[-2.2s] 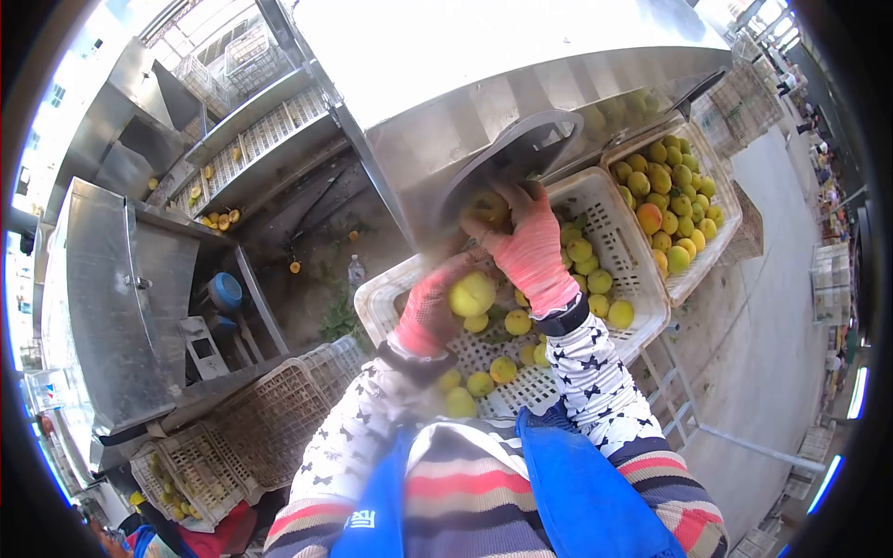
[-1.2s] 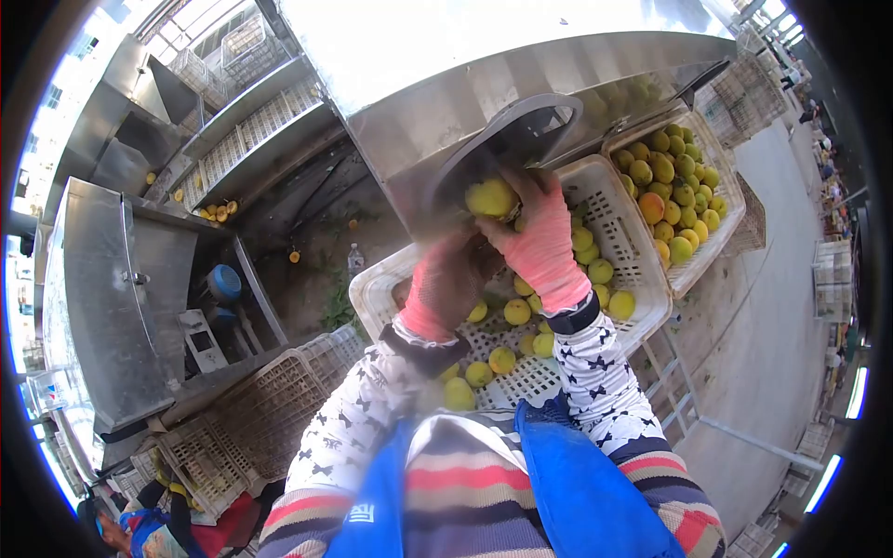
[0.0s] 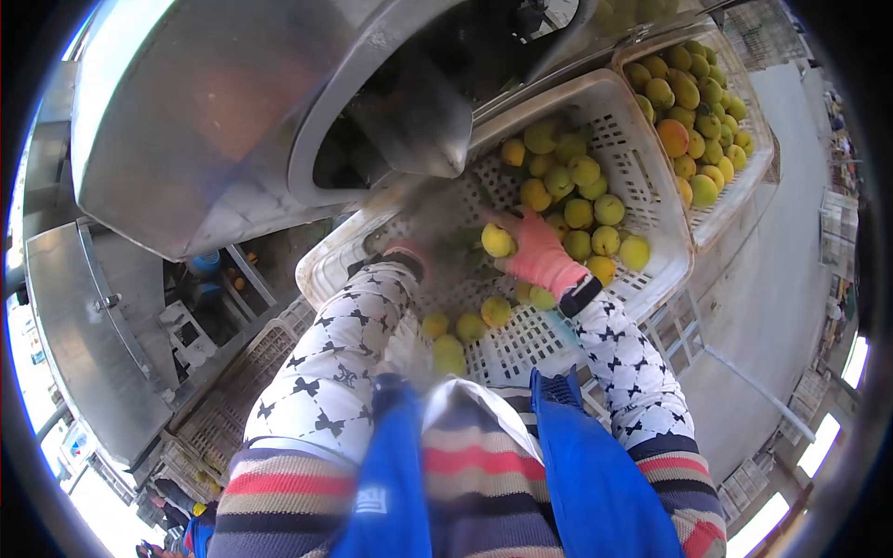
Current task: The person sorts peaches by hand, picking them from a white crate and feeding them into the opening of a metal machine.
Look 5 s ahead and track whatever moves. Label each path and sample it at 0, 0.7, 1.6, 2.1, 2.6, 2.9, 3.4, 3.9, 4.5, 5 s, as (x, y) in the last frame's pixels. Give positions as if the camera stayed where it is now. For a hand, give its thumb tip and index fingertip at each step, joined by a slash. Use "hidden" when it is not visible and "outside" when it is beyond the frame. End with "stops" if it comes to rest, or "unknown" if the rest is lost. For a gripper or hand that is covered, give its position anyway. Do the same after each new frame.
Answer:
yellow-green peach: hidden (413, 267) (418, 167) hidden hidden hidden hidden hidden hidden hidden
yellow-green peach: hidden (402, 327) (402, 270) (407, 260) hidden hidden hidden hidden hidden hidden
pale green peach: hidden hidden hidden hidden hidden hidden (559, 204) (578, 234) hidden hidden
orange-yellow peach: hidden hidden hidden hidden hidden hidden hidden (501, 252) (396, 266) (413, 157)
yellow-green peach: hidden hidden hidden hidden hidden hidden hidden (482, 299) (403, 331) (412, 268)
left hand: (429, 268)/(428, 253) (397, 278)/(425, 250) (402, 262)/(398, 227) (369, 252)/(403, 221) (501, 274)/(489, 267) (506, 331)/(501, 297) (504, 328)/(491, 302) (498, 241)/(521, 255) (342, 262)/(408, 247) (361, 223)/(409, 209)
right hand: (503, 261)/(501, 212) (399, 118)/(409, 46) (397, 189)/(434, 92) (395, 292)/(408, 203) (512, 160)/(598, 88) (568, 179)/(594, 151) (544, 214)/(559, 186) (559, 277)/(589, 173) (377, 123)/(410, 57) (403, 190)/(437, 83)

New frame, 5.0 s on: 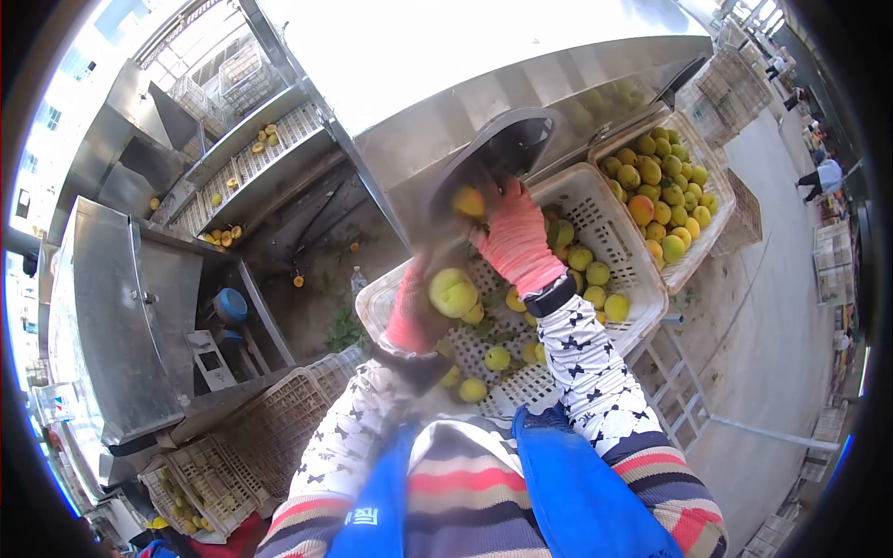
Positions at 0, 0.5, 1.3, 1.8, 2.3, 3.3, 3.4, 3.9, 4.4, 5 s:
yellow-green peach: (453, 292) (457, 267) hidden hidden hidden hidden hidden hidden hidden hidden
yellow peach: hidden hidden hidden (508, 306) (530, 251) hidden hidden hidden hidden hidden
yellow-green peach: hidden hidden hidden hidden hidden (431, 290) (430, 282) (477, 201) hidden hidden
pale yellow peach: hidden hidden hidden hidden hidden (422, 335) (425, 329) (452, 304) (442, 273) (467, 199)
left hand: (423, 254)/(453, 252) (449, 269)/(456, 246) (488, 316)/(483, 298) (479, 362)/(480, 352) (465, 367)/(468, 358) (399, 287)/(435, 286) (401, 277)/(433, 274) (419, 252)/(462, 264) (456, 279)/(443, 248) (464, 266)/(472, 262)
right hand: (461, 223)/(484, 164) (449, 293)/(473, 223) (513, 234)/(529, 206) (503, 323)/(507, 297) (519, 272)/(537, 226) (448, 181)/(475, 151) (459, 189)/(500, 131) (460, 224)/(486, 176) (450, 267)/(465, 205) (456, 218)/(485, 166)

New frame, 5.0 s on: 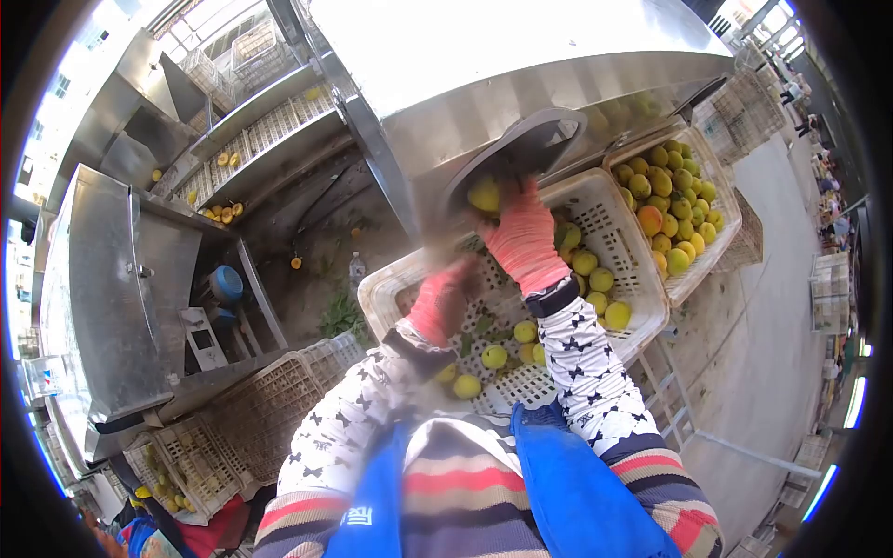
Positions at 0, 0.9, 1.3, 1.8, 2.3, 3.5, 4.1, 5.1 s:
green peach: hidden hidden hidden (580, 244) (555, 299) hidden hidden hidden
yellow-green peach: hidden hidden hidden (501, 373) (507, 281) (500, 196) hidden hidden
pale yellow peach: hidden hidden hidden (474, 384) (504, 324) (465, 305) (462, 266) hidden
left hand: (474, 262)/(481, 258) (471, 402)/(456, 381) (487, 392)/(479, 376) (508, 381)/(511, 370) (507, 276)/(519, 267) (440, 238)/(485, 252) (467, 266)/(465, 248) (476, 331)/(474, 325)
right hand: (471, 212)/(506, 162) (566, 280)/(589, 270) (554, 278)/(581, 270) (593, 255)/(569, 249) (548, 323)/(565, 260) (478, 225)/(505, 170) (471, 254)/(493, 194) (543, 269)/(552, 255)

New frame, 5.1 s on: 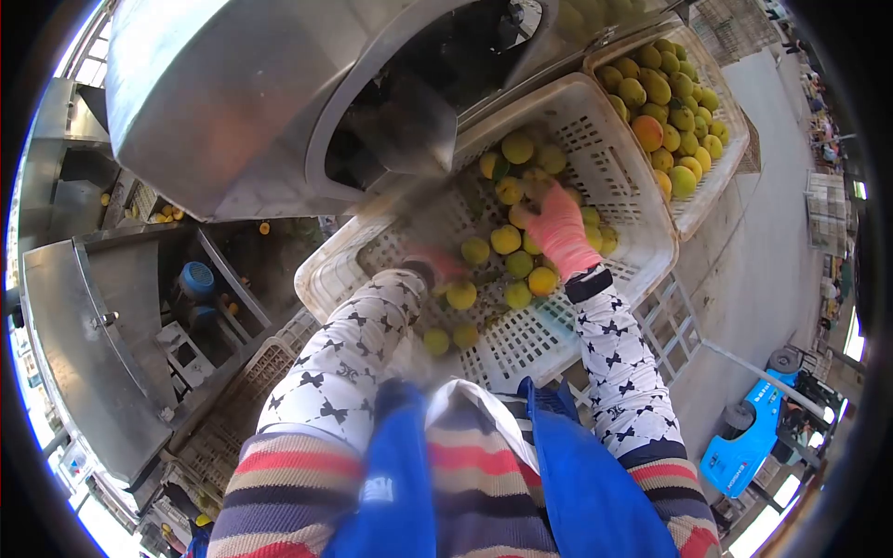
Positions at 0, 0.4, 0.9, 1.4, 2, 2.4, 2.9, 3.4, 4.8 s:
yellow peach: (505, 239) (497, 227) (412, 171) hidden hidden hidden hidden hidden hidden
yellow-green peach: hidden hidden (437, 277) (386, 263) (415, 156) hidden hidden hidden hidden
green peach: hidden hidden (416, 331) (393, 326) (386, 279) (390, 261) (400, 156) hidden hidden
left hand: (454, 279)/(452, 270) (460, 317)/(461, 308) (433, 285)/(450, 259) (366, 279)/(391, 230) (373, 265)/(385, 243) (374, 243)/(405, 219) (469, 296)/(459, 285) (447, 303)/(441, 290) (352, 267)/(381, 236)
right hand: (520, 208)/(529, 187) (499, 251)/(509, 223) (396, 200)/(434, 88) (389, 290)/(420, 176) (409, 181)/(436, 111) (413, 269)/(414, 167) (382, 183)/(414, 109) (485, 208)/(490, 185) (378, 168)/(406, 97)

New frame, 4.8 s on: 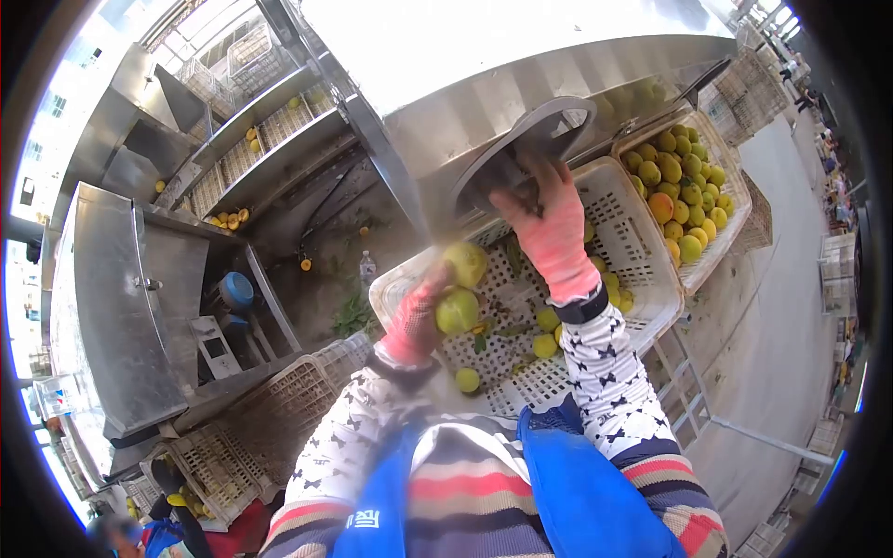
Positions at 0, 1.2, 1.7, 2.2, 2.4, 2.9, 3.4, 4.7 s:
yellow-green peach: hidden hidden (568, 293) (569, 281) (575, 248) (559, 192) (512, 180) hidden
left hand: (446, 267)/(462, 255) (485, 267)/(492, 261) (466, 405)/(465, 396) (533, 335)/(525, 309) (538, 343)/(536, 323) (515, 362)/(510, 332) (539, 277)/(544, 275) (495, 377)/(491, 365)
right hand: (489, 195)/(508, 157) (474, 190)/(498, 142) (598, 261)/(614, 260) (552, 291)/(556, 278) (577, 257)/(569, 240) (528, 232)/(560, 176) (504, 216)/(521, 162) (468, 164)/(493, 143)

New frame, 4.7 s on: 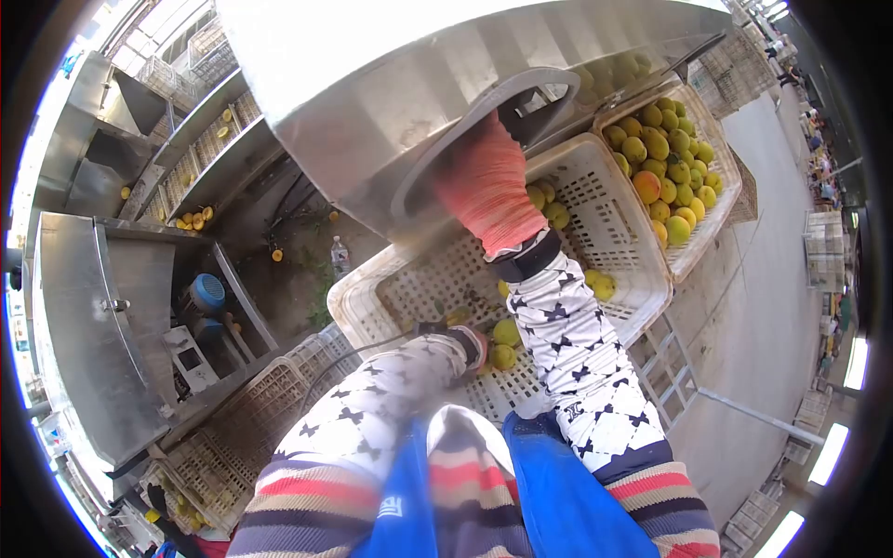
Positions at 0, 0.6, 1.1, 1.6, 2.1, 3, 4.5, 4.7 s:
green peach with leaf: hidden hidden (548, 249) (461, 181) (452, 175) hidden hidden hidden
yellow-green peach: hidden hidden (492, 267) (442, 288) (416, 272) hidden hidden hidden
pale yellow peach: hidden hidden (469, 319) (436, 347) (417, 328) (443, 279) hidden hidden
yellow peach: hidden hidden hidden hidden hidden hidden (500, 277) (520, 240)
left hand: (473, 372)/(468, 359) (469, 345)/(465, 338) (460, 269)/(495, 265) (420, 307)/(436, 272) (398, 288)/(414, 261) (396, 249)/(429, 232) (512, 285)/(511, 262) (522, 246)/(516, 218)
right hand: (422, 154)/(452, 126) (508, 206)/(528, 193) (571, 275)/(547, 214) (451, 211)/(455, 135) (440, 200)/(461, 140) (418, 170)/(444, 122) (538, 252)/(547, 232) (533, 244)/(538, 226)

